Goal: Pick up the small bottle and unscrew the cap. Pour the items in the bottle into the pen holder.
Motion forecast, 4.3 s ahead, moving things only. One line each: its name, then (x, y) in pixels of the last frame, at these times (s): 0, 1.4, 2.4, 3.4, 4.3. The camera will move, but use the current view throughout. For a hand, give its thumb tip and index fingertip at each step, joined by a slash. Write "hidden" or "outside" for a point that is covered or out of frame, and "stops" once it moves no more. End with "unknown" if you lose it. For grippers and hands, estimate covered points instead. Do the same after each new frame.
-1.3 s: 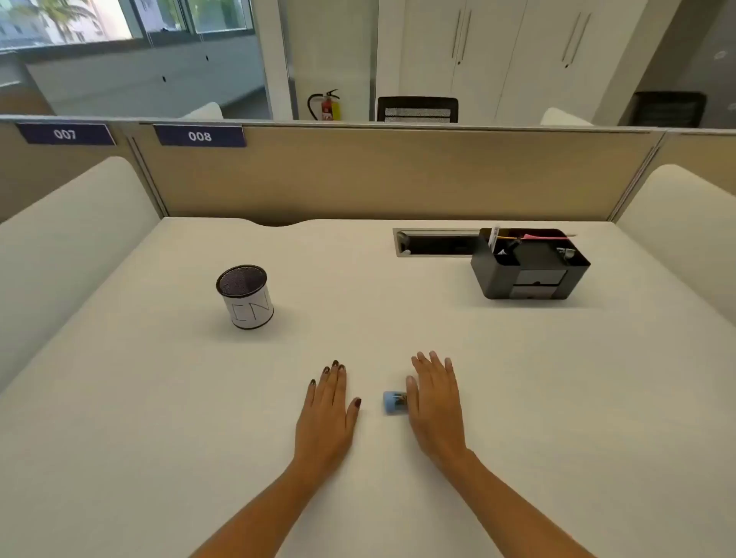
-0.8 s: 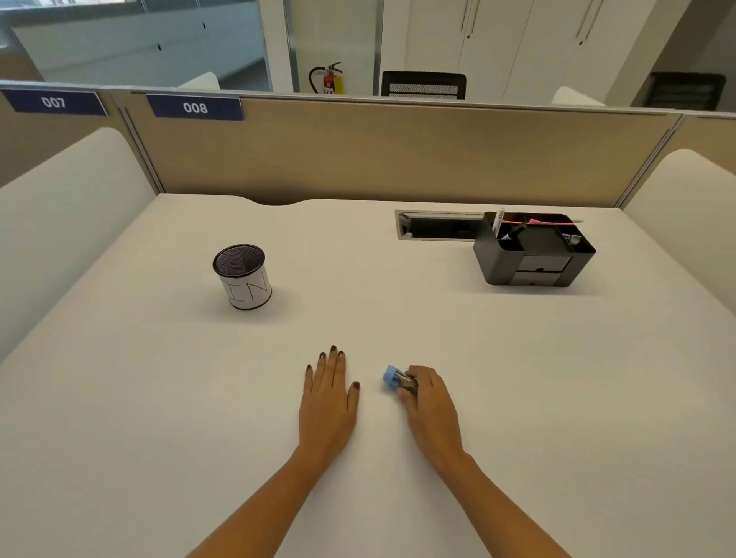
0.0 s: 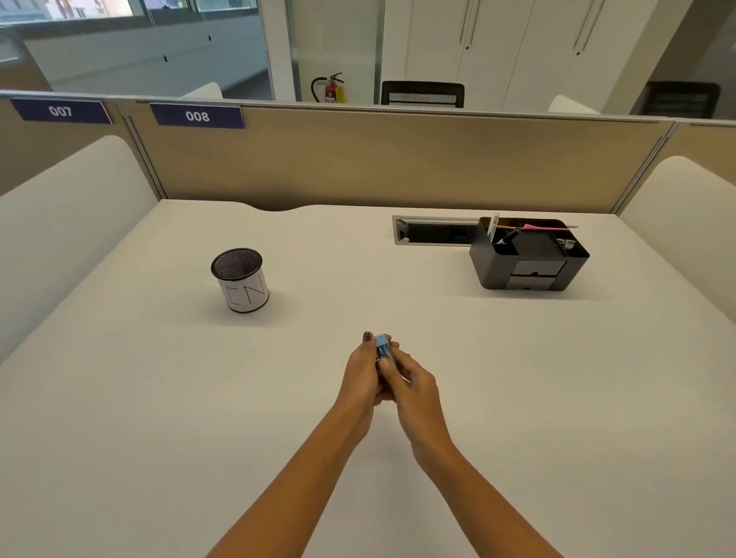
small clear blue bottle: (385, 354) (414, 357) (394, 353) (290, 261) (255, 239)
blue bottle cap: (382, 342) (364, 368) (360, 412) stops
left hand: (372, 336)/(399, 346) (376, 368)/(362, 357) (376, 417)/(359, 387) (264, 302)/(215, 290) (263, 289)/(219, 267)
right hand: (382, 359)/(378, 344) (408, 359)/(413, 343) (393, 363)/(394, 347) (301, 261)/(299, 261) (261, 233)/(274, 226)

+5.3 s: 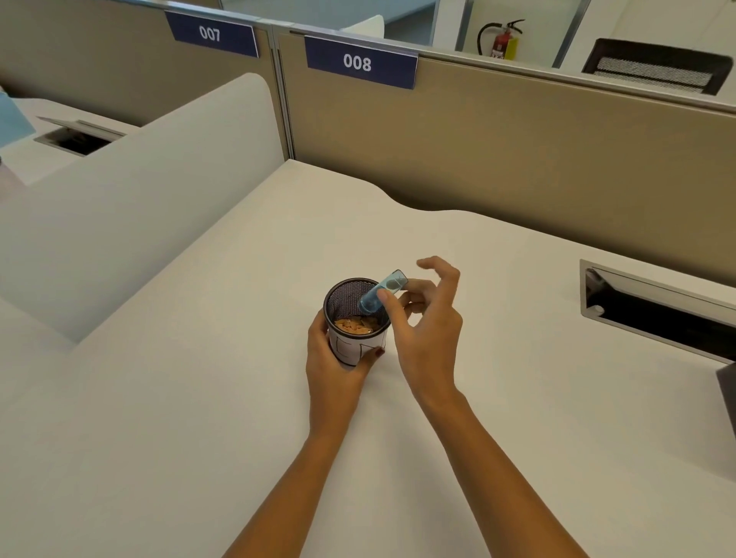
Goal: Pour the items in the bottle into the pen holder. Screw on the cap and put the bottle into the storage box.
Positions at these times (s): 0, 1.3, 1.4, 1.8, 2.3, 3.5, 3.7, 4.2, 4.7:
small clear blue bottle: (383, 292) (495, 369) (525, 405) outside outside outside outside outside outside
left hand: (381, 349)/(334, 304) (364, 373)/(310, 342) (372, 393)/(317, 362) outside outside outside outside outside outside
right hand: (384, 287)/(413, 265) (515, 377)/(537, 368) (548, 417)/(567, 406) outside/(614, 557) outside outside outside outside outside

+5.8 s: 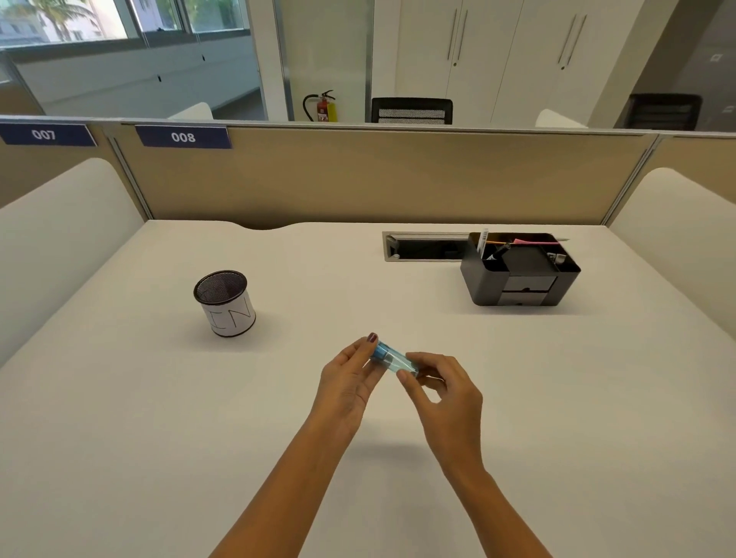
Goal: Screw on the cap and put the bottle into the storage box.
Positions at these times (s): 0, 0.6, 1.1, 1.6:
small clear blue bottle: (399, 361) (489, 310) (550, 267) (558, 250)
blue bottle cap: (378, 350) (479, 292) (541, 250) (549, 235)
left hand: (375, 341)/(377, 340) (434, 304)/(424, 287) (505, 297)/(493, 259) (510, 301)/(501, 266)
right hand: (401, 374)/(410, 356) (494, 327)/(508, 314) (555, 280)/(569, 273) (560, 259)/(576, 253)

